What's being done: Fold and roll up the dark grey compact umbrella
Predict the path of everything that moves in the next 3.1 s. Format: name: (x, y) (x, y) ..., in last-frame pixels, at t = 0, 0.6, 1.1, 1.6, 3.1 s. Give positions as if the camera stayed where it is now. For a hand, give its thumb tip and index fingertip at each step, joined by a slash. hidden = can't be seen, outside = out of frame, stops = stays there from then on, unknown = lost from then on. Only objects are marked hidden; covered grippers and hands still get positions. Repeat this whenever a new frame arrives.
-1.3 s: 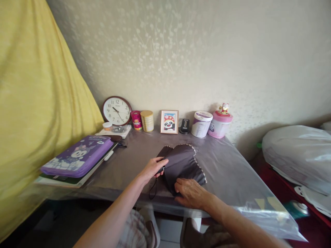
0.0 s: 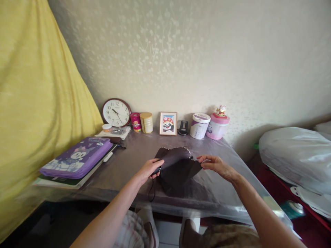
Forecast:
dark grey compact umbrella: (176, 170) (173, 168) (173, 167) (174, 166) (174, 164)
left hand: (164, 160)/(164, 165) (164, 162)/(164, 164) (163, 173)/(164, 164) (167, 169)/(163, 168) (159, 155)/(157, 164)
right hand: (203, 165)/(200, 162) (198, 155)/(196, 155) (188, 144)/(188, 145) (182, 144)/(182, 143) (192, 165)/(191, 164)

